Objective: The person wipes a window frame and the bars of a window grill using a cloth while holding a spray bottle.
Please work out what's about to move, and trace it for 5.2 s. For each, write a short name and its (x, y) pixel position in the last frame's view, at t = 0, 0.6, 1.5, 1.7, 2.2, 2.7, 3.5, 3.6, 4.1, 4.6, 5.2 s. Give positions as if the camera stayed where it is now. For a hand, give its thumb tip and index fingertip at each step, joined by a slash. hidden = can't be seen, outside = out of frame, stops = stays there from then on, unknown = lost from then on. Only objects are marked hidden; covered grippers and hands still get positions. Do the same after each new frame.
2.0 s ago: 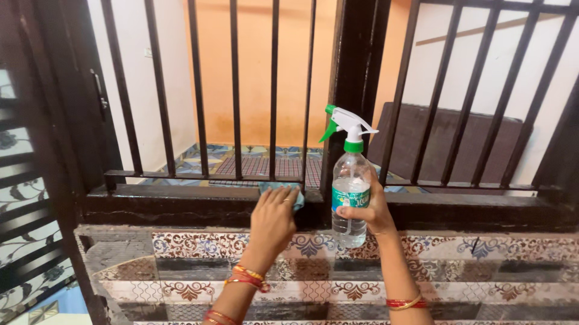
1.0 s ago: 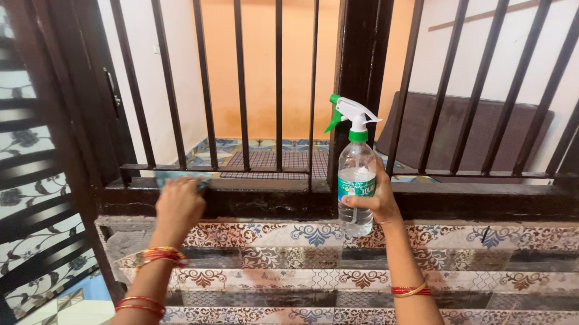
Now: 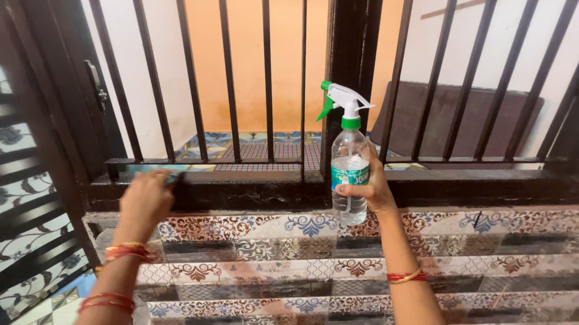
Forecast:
blue-green cloth: (156, 174) (258, 173) (126, 178) (208, 196) (214, 57) (263, 53) (268, 149) (267, 149) (230, 135) (223, 44) (226, 141)
left hand: (158, 187)/(170, 173) (271, 182)/(273, 169) (128, 186)/(127, 189) (196, 178)/(200, 192) (222, 69)/(188, 38) (272, 88)/(277, 52) (267, 177)/(281, 151) (261, 177)/(283, 152) (205, 135)/(219, 118) (238, 74)/(241, 31) (232, 163)/(236, 121)

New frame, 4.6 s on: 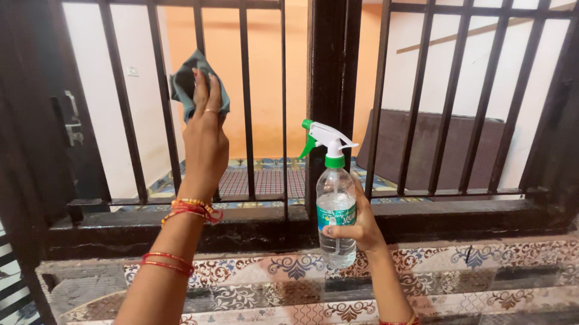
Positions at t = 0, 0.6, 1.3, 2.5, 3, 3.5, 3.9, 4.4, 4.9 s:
blue-green cloth: (198, 86) (201, 181) (191, 188) (256, 221) (151, 216) (121, 219) (249, 215) (260, 226) (174, 227)
left hand: (215, 114)/(216, 74) (208, 204)/(211, 161) (199, 211)/(204, 189) (256, 244)/(275, 209) (158, 225)/(163, 211) (143, 218)/(140, 217) (260, 225)/(260, 206) (262, 250)/(277, 213) (177, 247)/(188, 211)

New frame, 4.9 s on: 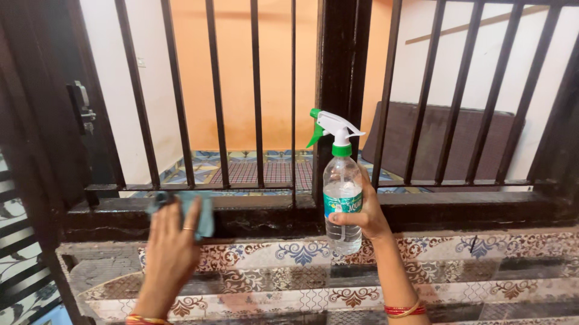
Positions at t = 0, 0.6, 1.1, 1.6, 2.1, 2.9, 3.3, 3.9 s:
blue-green cloth: (183, 213) (115, 214) (3, 42) (76, 58) (107, 147) (121, 191) (177, 189) (179, 181)
left hand: (185, 232)/(196, 198) (110, 227)/(108, 208) (31, 67)/outside (92, 99)/(101, 68) (118, 176)/(128, 157) (151, 192)/(151, 177) (191, 214)/(194, 175) (189, 192)/(190, 183)
right hand: (336, 219)/(339, 164) (337, 218)/(337, 172) (341, 218)/(343, 172) (347, 218)/(344, 173) stops

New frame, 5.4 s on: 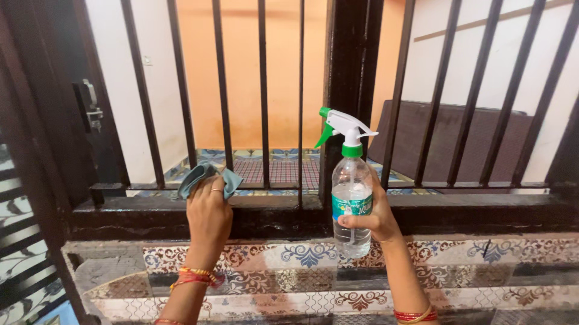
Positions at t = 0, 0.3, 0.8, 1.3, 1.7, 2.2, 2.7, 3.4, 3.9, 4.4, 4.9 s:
blue-green cloth: (208, 181) (208, 191) (244, 214) (238, 208) (172, 209) (174, 214) (236, 216) (267, 213) (264, 215) (247, 221) (177, 215)
left hand: (219, 191)/(222, 175) (214, 206)/(222, 182) (255, 233)/(270, 199) (249, 220)/(266, 195) (194, 217)/(202, 192) (191, 223)/(205, 191) (251, 231)/(266, 195) (284, 226)/(295, 192) (279, 233)/(293, 198) (253, 242)/(274, 209) (190, 237)/(204, 197)

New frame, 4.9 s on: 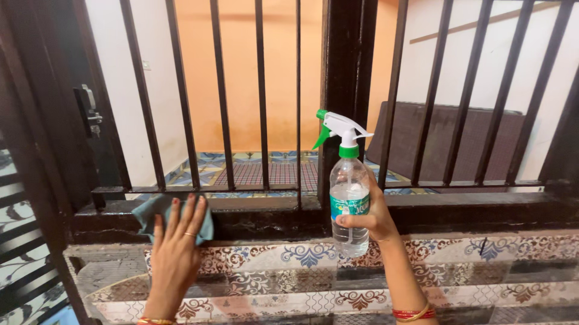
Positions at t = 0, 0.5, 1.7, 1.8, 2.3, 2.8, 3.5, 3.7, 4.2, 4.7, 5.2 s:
clear spray bottle with green and white nozzle: (349, 188) (350, 188) (346, 192) (347, 190) (346, 190) (312, 184) (286, 180) (287, 183) (294, 195) (247, 191) (233, 191)
blue-green cloth: (175, 217) (114, 211) (262, 218) (263, 217) (274, 220) (305, 224) (314, 222) (314, 220) (370, 193) (387, 186) (383, 189)
left hand: (188, 238)/(201, 199) (129, 225)/(139, 198) (279, 234)/(289, 200) (278, 234)/(289, 200) (254, 212)/(265, 200) (305, 205)/(317, 188) (296, 197)/(303, 178) (296, 197)/(303, 181) (320, 202)/(313, 188) (267, 190)/(240, 162) (250, 183)/(221, 156)
right hand: (344, 220)/(344, 169) (344, 220)/(344, 173) (340, 224)/(341, 175) (341, 224)/(341, 175) (334, 222)/(339, 175) (305, 195)/(329, 180) (321, 211)/(307, 201) (347, 206)/(332, 194) (390, 192)/(388, 183) (409, 192)/(412, 179) (401, 192)/(407, 178)

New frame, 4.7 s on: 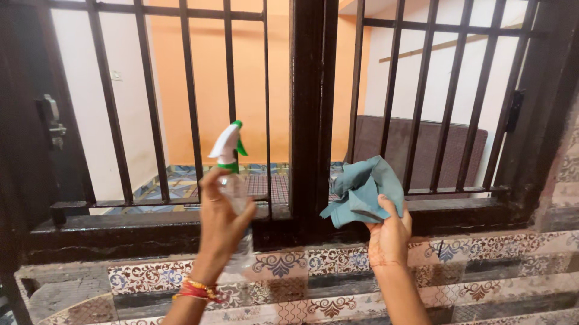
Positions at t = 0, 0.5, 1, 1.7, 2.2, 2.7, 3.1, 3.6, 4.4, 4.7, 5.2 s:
clear spray bottle with green and white nozzle: (232, 199) (217, 199) (210, 203) (212, 200) stops
blue-green cloth: (364, 192) (360, 195) (357, 115) (320, 58) (317, 56) (309, 191) (316, 182) (326, 61) (318, 144) (315, 189) (330, 194)
left hand: (251, 198)/(225, 170) (234, 191)/(205, 165) (227, 198)/(214, 172) stops
right hand: (383, 197)/(385, 185) (376, 196)/(381, 184) (342, 142)/(350, 140) (299, 86)/(288, 54) (293, 80)/(298, 84) (288, 215)/(286, 208) (303, 199)/(305, 173) (302, 63)/(356, 40) (293, 152)/(343, 127) (289, 200)/(338, 174) (345, 199)/(341, 181)

